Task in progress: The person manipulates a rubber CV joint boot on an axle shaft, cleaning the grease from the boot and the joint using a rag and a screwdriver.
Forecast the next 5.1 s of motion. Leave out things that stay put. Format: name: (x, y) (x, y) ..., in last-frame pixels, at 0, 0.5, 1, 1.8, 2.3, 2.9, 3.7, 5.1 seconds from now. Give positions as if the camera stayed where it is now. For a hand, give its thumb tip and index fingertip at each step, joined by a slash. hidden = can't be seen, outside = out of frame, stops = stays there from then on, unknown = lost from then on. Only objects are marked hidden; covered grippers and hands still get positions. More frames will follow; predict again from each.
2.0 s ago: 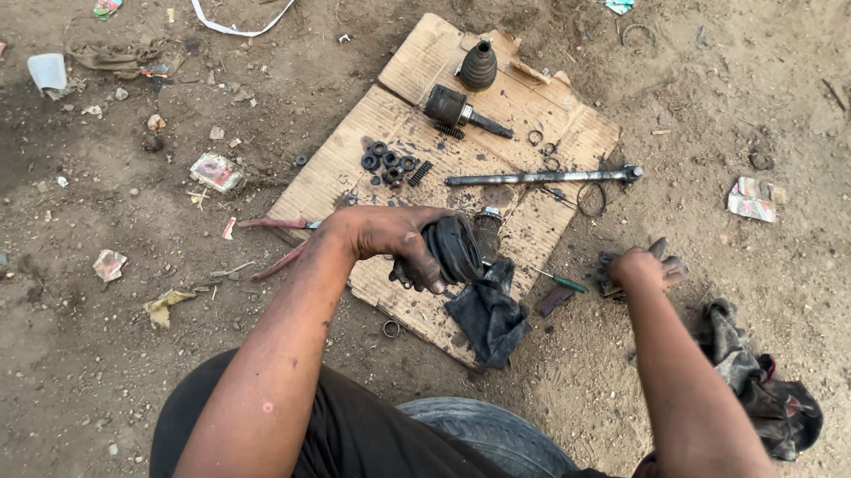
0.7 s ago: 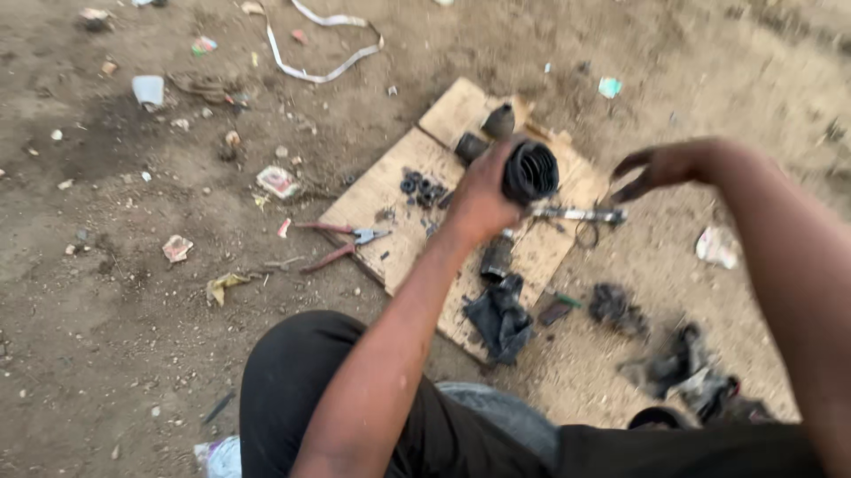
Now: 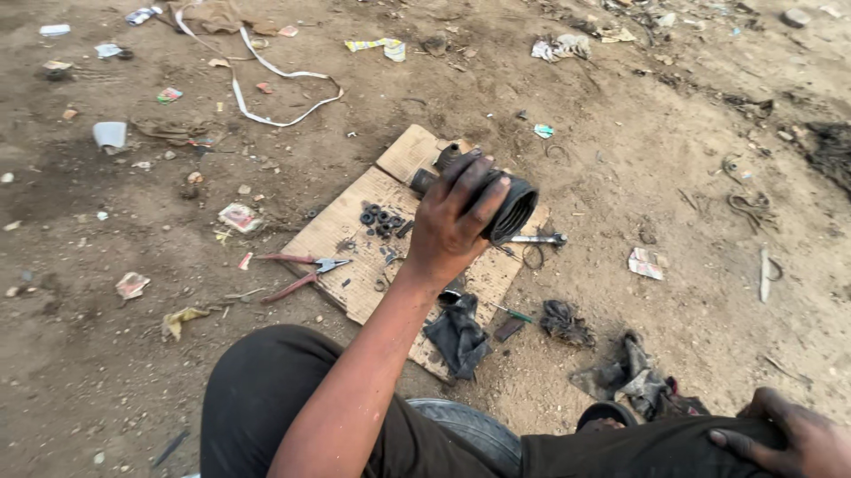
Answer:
black ribbed rubber CV boot: (503, 206) (500, 201) (500, 210) (502, 212) (472, 199) (461, 189) (452, 190) (468, 196)
left hand: (504, 217)/(506, 183) (490, 216)/(502, 180) (492, 215)/(513, 202) (485, 217)/(508, 188) (482, 233)/(477, 176) (471, 227)/(465, 166) (457, 230)/(455, 170) (473, 230)/(471, 172)
right hand: (723, 442)/(746, 418) (512, 263)/(502, 212) (495, 247)/(494, 250) (512, 268)/(519, 254) (532, 244)/(510, 207) (561, 254)/(549, 237) (601, 316)/(615, 298) (594, 314)/(596, 290)

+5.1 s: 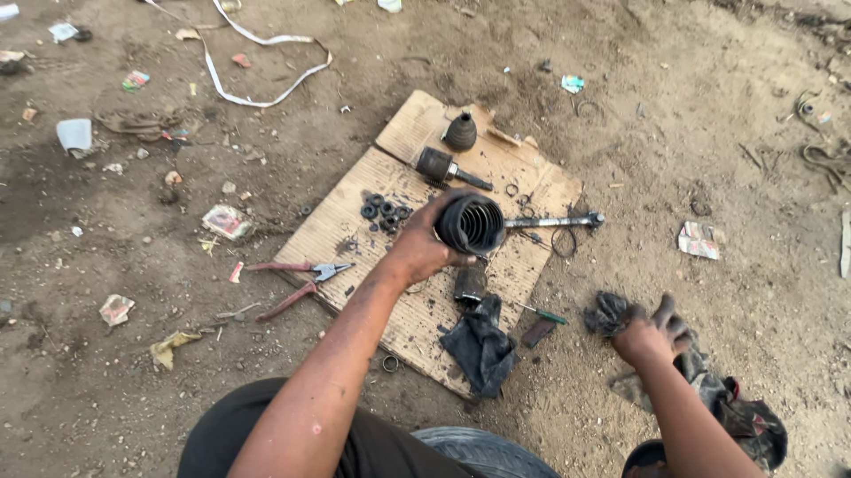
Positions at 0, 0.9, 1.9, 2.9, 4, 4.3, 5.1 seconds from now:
black ribbed rubber CV boot: (469, 226) (490, 247) (488, 265) (465, 252) (466, 264) (467, 261) (471, 248)
left hand: (477, 269)/(473, 195) (489, 283)/(490, 213) (485, 305)/(478, 232) (426, 268)/(481, 240) (444, 267)/(464, 248) (440, 264)/(464, 245) (451, 289)/(488, 229)
right hand: (624, 340)/(626, 309) (524, 299)/(501, 250) (536, 289)/(498, 264) (586, 267)/(556, 240) (590, 322)/(621, 312) (603, 337)/(617, 317) (560, 265)/(529, 233)

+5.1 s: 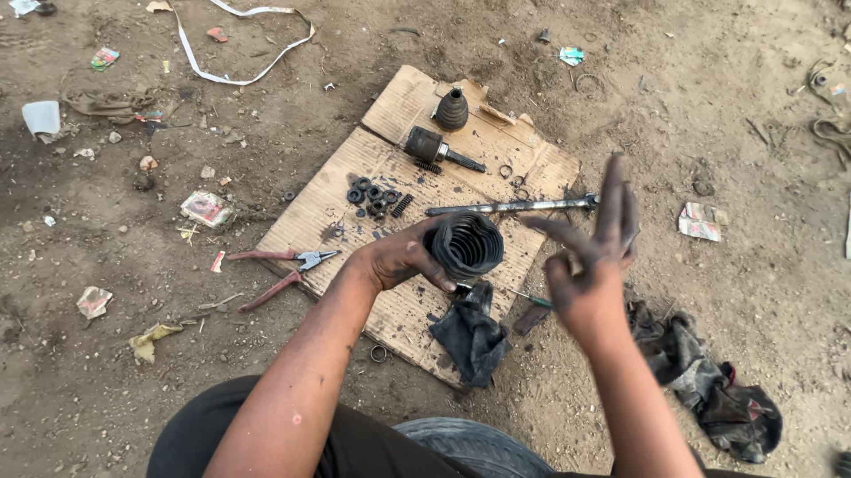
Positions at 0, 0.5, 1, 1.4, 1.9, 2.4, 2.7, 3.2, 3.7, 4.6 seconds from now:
black ribbed rubber CV boot: (464, 246) (470, 252) (480, 247) (479, 243) (469, 256) (457, 274) (434, 248) (428, 242) (436, 246) (442, 261)
left hand: (443, 290)/(483, 224) (457, 304)/(483, 222) (474, 298)/(487, 214) (478, 291)/(487, 213) (460, 296)/(480, 230) (435, 268)/(469, 257) (395, 260)/(449, 237) (390, 251)/(444, 226) (402, 259)/(450, 243) (410, 265)/(454, 249)
right hand: (558, 263)/(525, 230) (523, 291)/(479, 264) (510, 295)/(488, 263) (498, 295)/(483, 242) (494, 289)/(482, 268) (507, 296)/(463, 270) (532, 299)/(484, 255) (590, 322)/(599, 289) (623, 330)/(619, 319) (622, 333)/(655, 328)

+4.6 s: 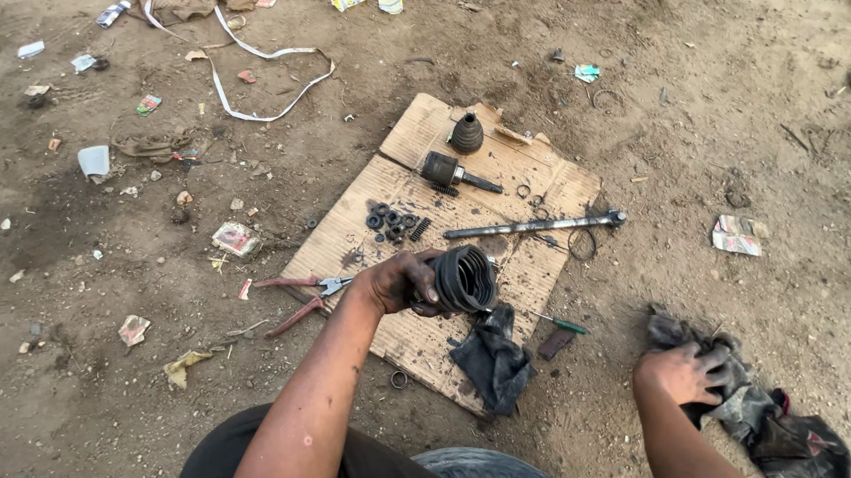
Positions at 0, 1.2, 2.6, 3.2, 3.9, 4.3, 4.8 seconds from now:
black ribbed rubber CV boot: (459, 280) (460, 280) (496, 294) (501, 288) (442, 242) (435, 242) (449, 246)
left hand: (427, 285)/(471, 268) (428, 309)/(480, 259) (463, 315)/(487, 240) (497, 327)/(480, 241) (442, 277)/(449, 254) (421, 293)/(450, 218) (431, 301)/(463, 218)
right hand: (655, 352)/(691, 346) (540, 287)/(521, 253) (485, 331)/(484, 280) (532, 319)/(528, 301) (553, 303)/(504, 264) (546, 294)/(509, 250) (530, 299)/(514, 240)

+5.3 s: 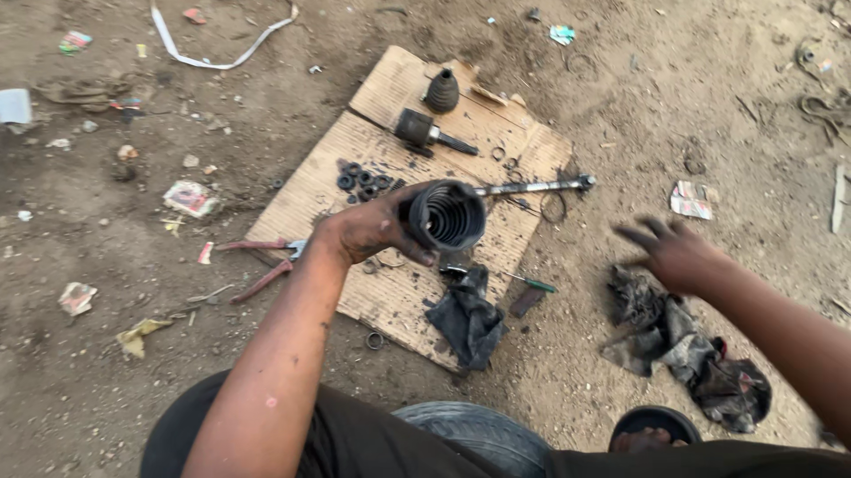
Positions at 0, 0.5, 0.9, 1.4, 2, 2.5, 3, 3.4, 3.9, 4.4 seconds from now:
black ribbed rubber CV boot: (445, 216) (435, 227) (445, 222) (447, 235) (449, 241) (447, 244) (455, 240) (454, 235) (464, 233) (498, 243)
small dark greasy rag: (636, 297) (636, 297) (636, 297) (636, 297) (636, 297) (640, 282) (638, 269) (642, 260) stops
large grey stained rag: (691, 361) (691, 361) (692, 335) (735, 345) (728, 327) stops
left hand: (427, 266)/(457, 189) (414, 271)/(440, 207) (425, 268)/(458, 194) (426, 277)/(452, 208) (424, 282)/(457, 217) (426, 283)/(462, 220) (432, 277)/(461, 218) (435, 276)/(462, 210) (448, 278)/(479, 201) (476, 275)/(509, 217)
right hand: (654, 262)/(619, 263) (678, 330)/(692, 314) (683, 314)/(704, 301) (741, 314)/(746, 278) (665, 319)/(653, 294) (653, 311)/(655, 285) (657, 290)/(649, 270) (636, 235)/(624, 189) (539, 276)/(485, 259) (513, 296)/(511, 285)

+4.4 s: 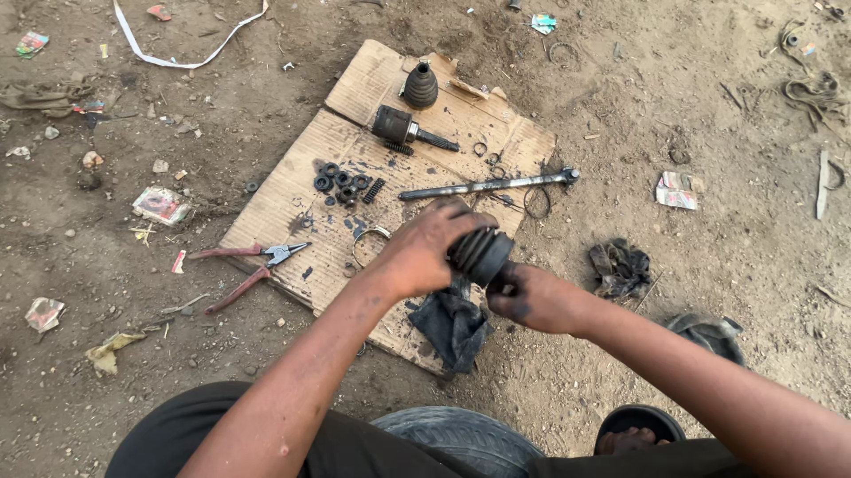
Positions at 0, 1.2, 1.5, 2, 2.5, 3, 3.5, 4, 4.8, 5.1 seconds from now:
black ribbed rubber CV boot: (479, 252) (492, 262) (491, 261) (498, 296) (471, 271) (456, 265) (452, 268) (456, 271) (454, 249) (455, 242)
left hand: (457, 285)/(490, 225) (488, 301)/(475, 242) (494, 279)/(478, 277) (483, 286)/(503, 318) (454, 268)/(476, 281) (452, 271)/(445, 270) (451, 277)/(433, 270) (451, 283)/(428, 262) (448, 296)/(445, 231) (453, 285)/(449, 212)
right hand: (495, 305)/(494, 293) (544, 278)/(540, 266) (539, 279)/(536, 267) (586, 262)/(487, 294) (636, 237)/(546, 241) (685, 261)/(663, 229) (602, 270)/(595, 253) (601, 277)/(602, 252) (596, 266)/(581, 219) (551, 253)/(538, 199)

